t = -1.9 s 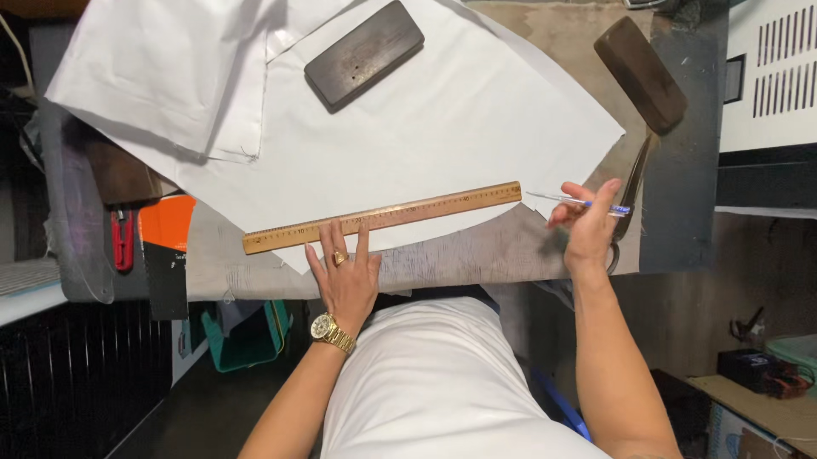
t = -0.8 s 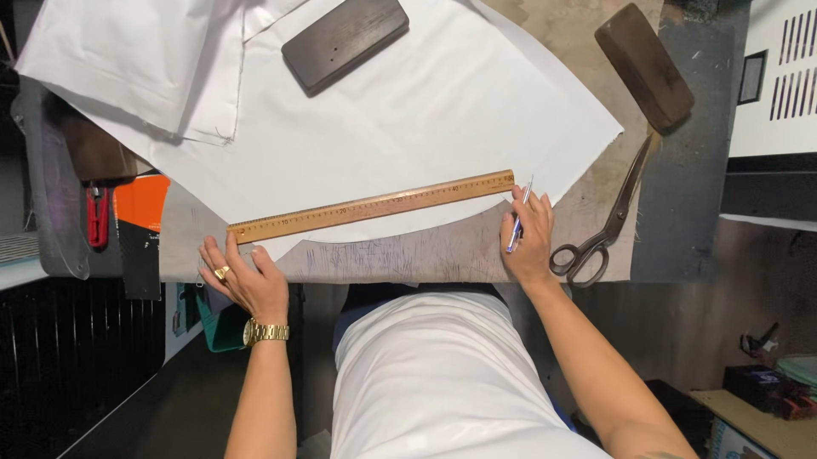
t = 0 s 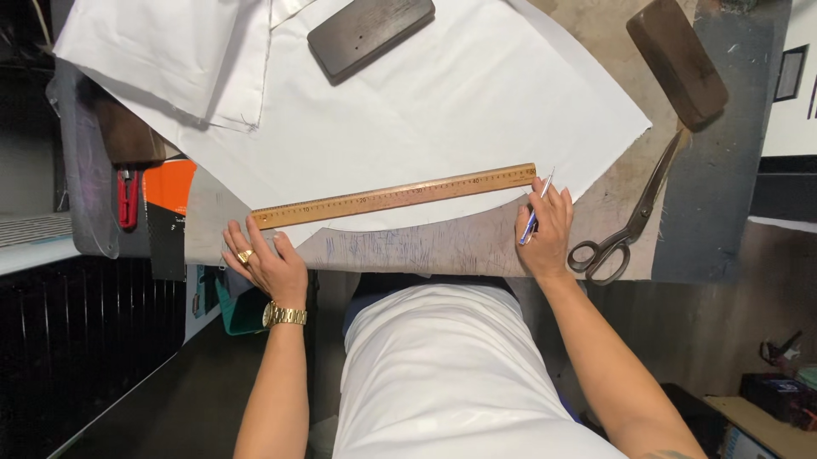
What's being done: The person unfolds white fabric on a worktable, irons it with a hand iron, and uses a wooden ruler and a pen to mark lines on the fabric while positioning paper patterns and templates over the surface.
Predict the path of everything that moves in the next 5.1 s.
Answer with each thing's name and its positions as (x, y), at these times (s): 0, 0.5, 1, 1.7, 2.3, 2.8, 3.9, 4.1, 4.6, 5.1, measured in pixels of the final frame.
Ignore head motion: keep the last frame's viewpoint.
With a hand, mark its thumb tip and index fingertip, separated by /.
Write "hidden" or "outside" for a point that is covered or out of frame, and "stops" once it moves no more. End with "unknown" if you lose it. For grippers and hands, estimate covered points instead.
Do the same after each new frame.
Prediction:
blue and clear ballpoint pen: (536, 209) (538, 209) (540, 209) (541, 211) (540, 210) (541, 212) (541, 215) (506, 197) (304, 192) (270, 201)
left hand: (278, 234)/(250, 218) (278, 234)/(249, 220) (277, 234)/(248, 218) (277, 233)/(247, 217) (277, 233)/(247, 217) (277, 233)/(247, 218) (314, 232)/(297, 211) (372, 232)/(370, 208) (379, 239)/(370, 225) (374, 246)/(369, 246)
right hand: (522, 206)/(527, 195) (522, 207)/(526, 198) (524, 207)/(527, 198) (525, 207)/(528, 202) (524, 208)/(528, 201) (525, 208)/(529, 202) (527, 206)/(527, 198) (494, 190)/(487, 177) (289, 201)/(291, 196) (256, 205)/(261, 204)

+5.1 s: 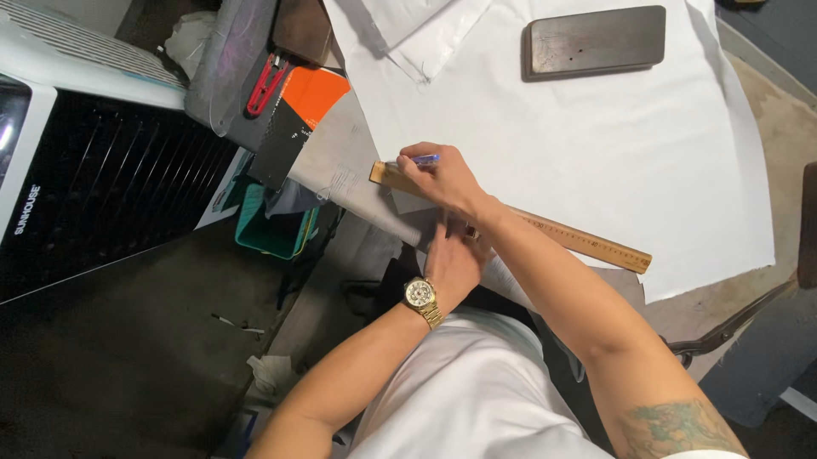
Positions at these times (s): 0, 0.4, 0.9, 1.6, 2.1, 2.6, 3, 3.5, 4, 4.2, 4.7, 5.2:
wooden ruler: (508, 217) (511, 218) (511, 217) (506, 215) (527, 224) (656, 188) (649, 163) stops
blue and clear ballpoint pen: (414, 161) (468, 182) (679, 251) (441, 162) (535, 252) (653, 209) (508, 220) (479, 216) (573, 52) (573, 117) (553, 181) (511, 213)
orange and black curved pattern template: (295, 125) (295, 125) (295, 125) (295, 125) (295, 125) (298, 152) (451, 185) (448, 176) (444, 174) stops
flat dark gray metal weight: (596, 42) (596, 42) (596, 42) (596, 42) (596, 42) (596, 42) (596, 42) (596, 42) (584, 53) (563, 123) (587, 159) (585, 158)
left hand: (488, 251)/(479, 248) (496, 251)/(496, 221) (496, 251)/(497, 217) (492, 248)/(496, 213) (401, 196)/(402, 179) (324, 200)/(305, 197) (454, 224)/(452, 229) (450, 205)/(447, 201) (441, 201)/(445, 180) (443, 199)/(444, 177) (444, 202)/(446, 180) (439, 197)/(444, 176)
right hand: (403, 159)/(400, 157) (460, 180)/(455, 177) (660, 251)/(648, 250) (437, 176)/(448, 181) (523, 247)/(517, 225) (621, 210)/(628, 201) (488, 224)/(493, 214) (455, 222)/(465, 208) (558, 89)/(579, 65) (532, 155)/(551, 113) (523, 191)/(531, 179) (487, 210)/(493, 206)

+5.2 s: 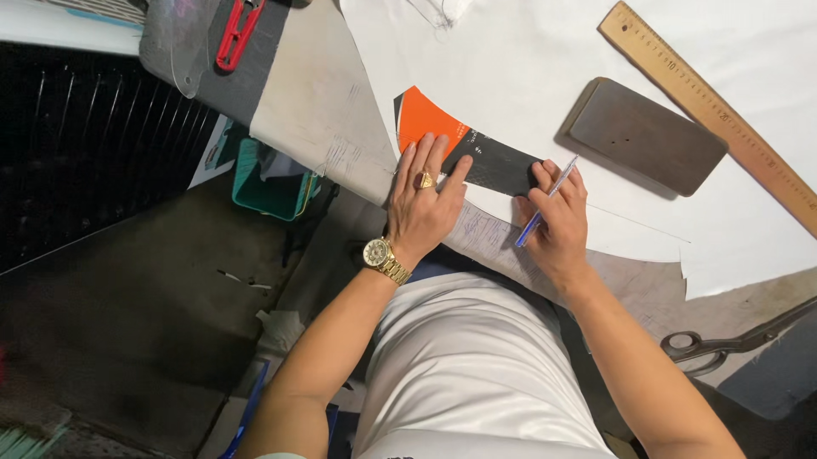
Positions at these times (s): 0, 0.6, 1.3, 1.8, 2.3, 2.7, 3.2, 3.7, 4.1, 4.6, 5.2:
blue and clear ballpoint pen: (546, 201) (545, 200) (544, 199) (545, 198) (545, 198) (546, 198) (545, 197) (555, 195) (565, 192) stops
left hand: (461, 180)/(469, 156) (416, 165)/(414, 139) stops
right hand: (516, 195)/(525, 192) (517, 194)/(525, 194) (517, 194)/(523, 191) (518, 193)/(524, 189) (518, 192)/(525, 190) (518, 193)/(523, 189) (517, 192)/(524, 189) (520, 191)/(531, 183) (524, 192)/(550, 176) stops

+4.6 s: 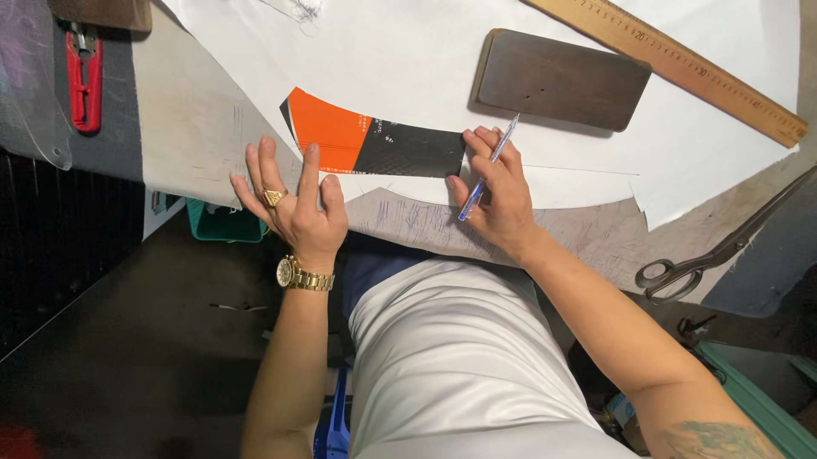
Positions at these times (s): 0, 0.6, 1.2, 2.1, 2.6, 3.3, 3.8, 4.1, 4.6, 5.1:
blue and clear ballpoint pen: (489, 167) (490, 168) (492, 166) (489, 168) (487, 169) (520, 161) (534, 133) (493, 172) (488, 172) (486, 143)
flat dark gray metal weight: (563, 79) (563, 79) (563, 79) (563, 79) (563, 79) (563, 79) (522, 135) (498, 175) (498, 178) (492, 187)
left hand: (329, 173)/(316, 145) (329, 174)/(317, 145) (331, 172)/(318, 144) (330, 171)/(316, 146) (327, 160)/(312, 143) (345, 155)/(317, 143) (343, 155)/(314, 144) (344, 157)/(314, 145) (360, 154)/(357, 139) (368, 167)/(375, 134)
right hand: (448, 176)/(465, 158) (449, 176)/(466, 158) (452, 174)/(468, 156) (447, 178)/(465, 162) (448, 178)/(466, 162) (479, 160)/(494, 141) (494, 169)/(511, 135) (475, 206)/(478, 175) (477, 208)/(475, 173) (456, 142)/(451, 115)

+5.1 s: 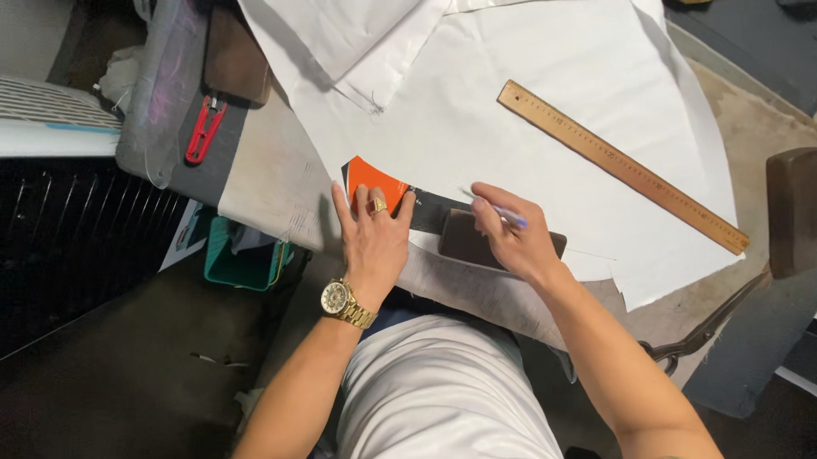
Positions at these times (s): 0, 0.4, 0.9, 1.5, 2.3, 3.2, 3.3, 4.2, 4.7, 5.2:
blue and clear ballpoint pen: (495, 209) (426, 175) (431, 182) (494, 196) (455, 189) (466, 178) (464, 177) (415, 169) (421, 174) (361, 146)
right hand: (473, 205)/(470, 186) (407, 167)/(402, 168) (414, 173)/(410, 176) (475, 191)/(472, 192) (435, 184)/(435, 187) (452, 186)/(445, 169) (450, 186)/(441, 171) (400, 171)/(404, 171) (405, 176)/(405, 172) (354, 157)/(355, 156)

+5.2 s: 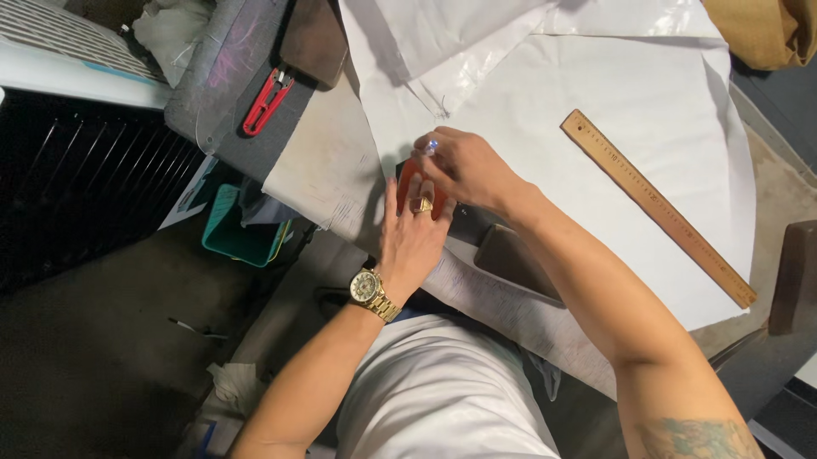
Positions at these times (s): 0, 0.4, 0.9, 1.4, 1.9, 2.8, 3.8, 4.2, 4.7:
blue and clear ballpoint pen: (429, 149) (459, 164) (445, 145) (424, 147) (432, 145) (436, 160) (385, 167) (467, 172) (452, 214)
left hand: (444, 223)/(452, 201) (442, 219)/(451, 204) (443, 215)/(450, 200) (443, 215)/(454, 196) (442, 216)/(449, 200) (440, 219)/(451, 205) (438, 210)/(449, 201) (438, 213)/(448, 203) (421, 199)/(424, 197)
right hand: (423, 159)/(419, 157) (446, 169)/(442, 164) (431, 151)/(426, 148) (410, 155)/(408, 147) (417, 151)/(416, 145) (426, 165)/(422, 154) (390, 185)/(406, 179) (448, 175)/(442, 148) (441, 237)/(449, 204)

